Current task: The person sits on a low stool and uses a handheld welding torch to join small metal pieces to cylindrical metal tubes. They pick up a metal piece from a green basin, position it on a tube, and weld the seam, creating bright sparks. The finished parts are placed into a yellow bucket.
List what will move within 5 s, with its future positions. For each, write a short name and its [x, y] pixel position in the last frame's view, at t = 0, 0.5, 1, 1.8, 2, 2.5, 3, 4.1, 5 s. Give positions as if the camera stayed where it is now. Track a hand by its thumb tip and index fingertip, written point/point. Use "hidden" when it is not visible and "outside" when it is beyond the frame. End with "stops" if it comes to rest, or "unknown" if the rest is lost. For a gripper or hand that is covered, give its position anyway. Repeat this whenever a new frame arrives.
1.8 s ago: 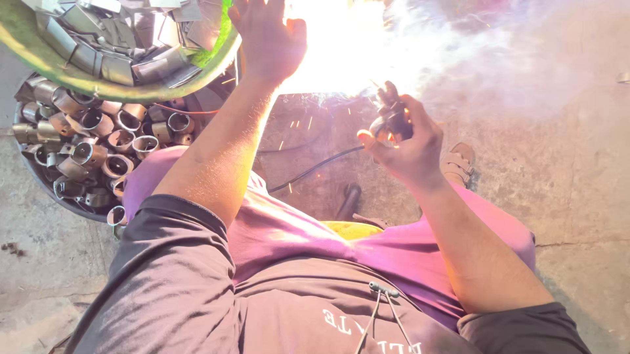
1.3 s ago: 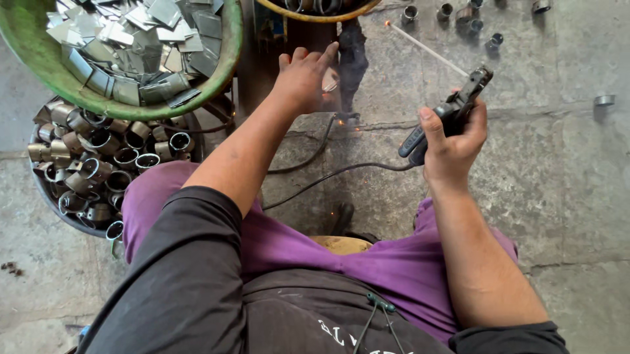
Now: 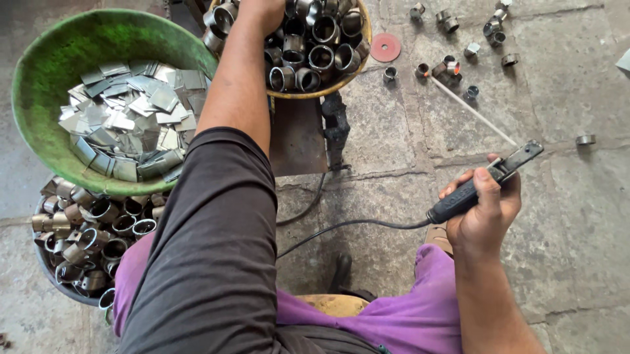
black electrode holder with welding rod: [484, 183] [465, 180] [419, 165] [411, 166] [409, 165] [404, 172] [402, 173] [382, 179] [365, 190]
short steel tube: hidden [291, 66] [293, 136] [296, 138] [295, 140] [294, 153] stops
right hand: [483, 171]/[494, 156] [457, 169]/[470, 156] [403, 157]/[421, 154] [390, 161]/[409, 156] [388, 161]/[408, 156] [385, 164]/[405, 160] [381, 168]/[401, 164] [357, 184]/[382, 170] [337, 200]/[367, 177]

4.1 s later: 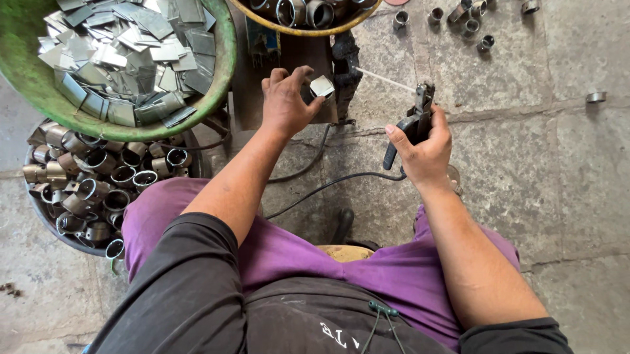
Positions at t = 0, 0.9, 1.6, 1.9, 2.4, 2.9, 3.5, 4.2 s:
black electrode holder with welding rod: [413, 123] [397, 134] [396, 136] [400, 135] [405, 134] [406, 132] [404, 132] [410, 130]
left hand: [320, 101]/[311, 71] [322, 100]/[317, 93] [321, 103]/[317, 75] [316, 90]/[306, 67] [311, 87]/[308, 92] [324, 110]/[314, 88] [324, 110]/[327, 94] [316, 107]/[329, 80]
right hand: [388, 127]/[414, 114] [368, 143]/[399, 121] [366, 146]/[396, 123] [370, 145]/[401, 124] [376, 141]/[407, 120] [378, 141]/[408, 118] [373, 140]/[404, 122] [382, 136]/[410, 119]

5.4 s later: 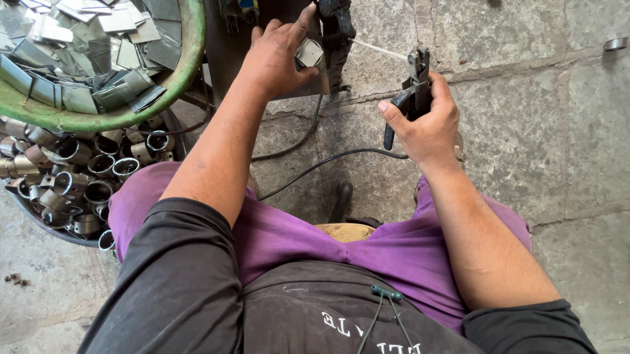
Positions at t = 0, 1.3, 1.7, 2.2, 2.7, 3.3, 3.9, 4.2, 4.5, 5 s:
black electrode holder with welding rod: [411, 95] [414, 98] [411, 100] [410, 101] [403, 108] [394, 112] [389, 113] [387, 114] [387, 113] [395, 108]
left hand: [309, 73]/[310, 2] [317, 84]/[302, 53] [316, 76]/[300, 46] [313, 73]/[302, 48] [313, 71]/[304, 58] stops
right hand: [381, 102]/[413, 79] [382, 107]/[415, 82] [380, 110]/[414, 83] [378, 112]/[411, 87] [371, 119]/[402, 95] [362, 125]/[395, 96] [357, 126]/[389, 96] [356, 126]/[388, 94] [357, 126]/[384, 95] [362, 118]/[395, 91]

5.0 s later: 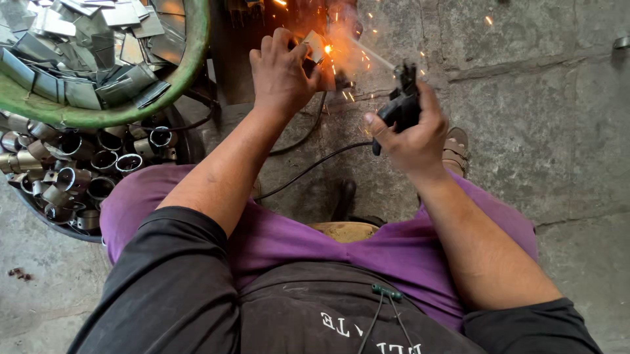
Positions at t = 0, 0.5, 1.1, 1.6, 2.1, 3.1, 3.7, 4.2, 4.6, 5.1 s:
black electrode holder with welding rod: [400, 106] [403, 103] [375, 117] [371, 116] [401, 107] [492, 92] [530, 75] [523, 74] [502, 76] [465, 86]
short steel tube: [314, 53] [314, 53] [314, 53] [314, 53] [314, 53] [322, 60] [379, 3] stops
small square metal plate: [315, 46] [318, 46] [302, 51] [302, 51] [302, 51] [323, 54] [376, 4] stops
short steel tube: hidden hidden hidden hidden hidden hidden hidden outside [318, 38] [308, 60]
left hand: [318, 70]/[307, 55] [314, 72]/[308, 50] [261, 15]/[254, 4] unknown
right hand: [366, 115]/[400, 88] [367, 113]/[409, 78] [344, 134]/[374, 94] [343, 133]/[368, 97] [365, 117]/[397, 88] [469, 89]/[498, 69] [522, 60]/[546, 44] [513, 62]/[535, 44] [488, 66]/[512, 50] [449, 75]/[471, 62]

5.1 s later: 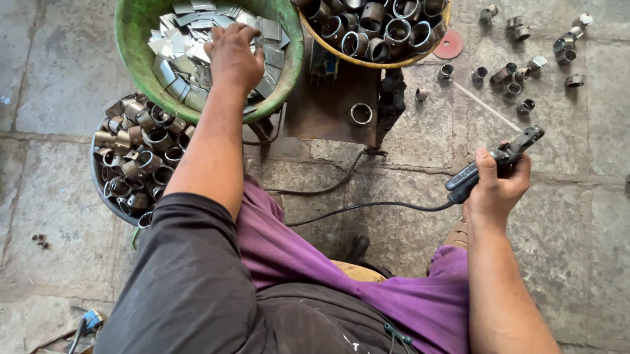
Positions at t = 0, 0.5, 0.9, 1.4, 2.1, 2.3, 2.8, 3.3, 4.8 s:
black electrode holder with welding rod: [495, 164] [483, 166] [480, 170] [476, 171] [466, 167] [467, 168] [458, 166] [437, 169] [430, 169]
left hand: [262, 55]/[260, 35] [260, 49]/[267, 36] [262, 48]/[255, 42] [275, 49]/[257, 41] [360, 125]/[354, 110] [357, 126]/[350, 112] [354, 126]/[351, 103] [357, 124]/[353, 116] [356, 129]/[351, 117]
right hand: [482, 152]/[502, 147] [466, 154]/[489, 147] [463, 160]/[484, 155] [459, 161]/[480, 156] [445, 162]/[468, 153] [444, 163]/[468, 154] [433, 166]/[457, 155] [410, 173]/[436, 160] [402, 172]/[434, 152]

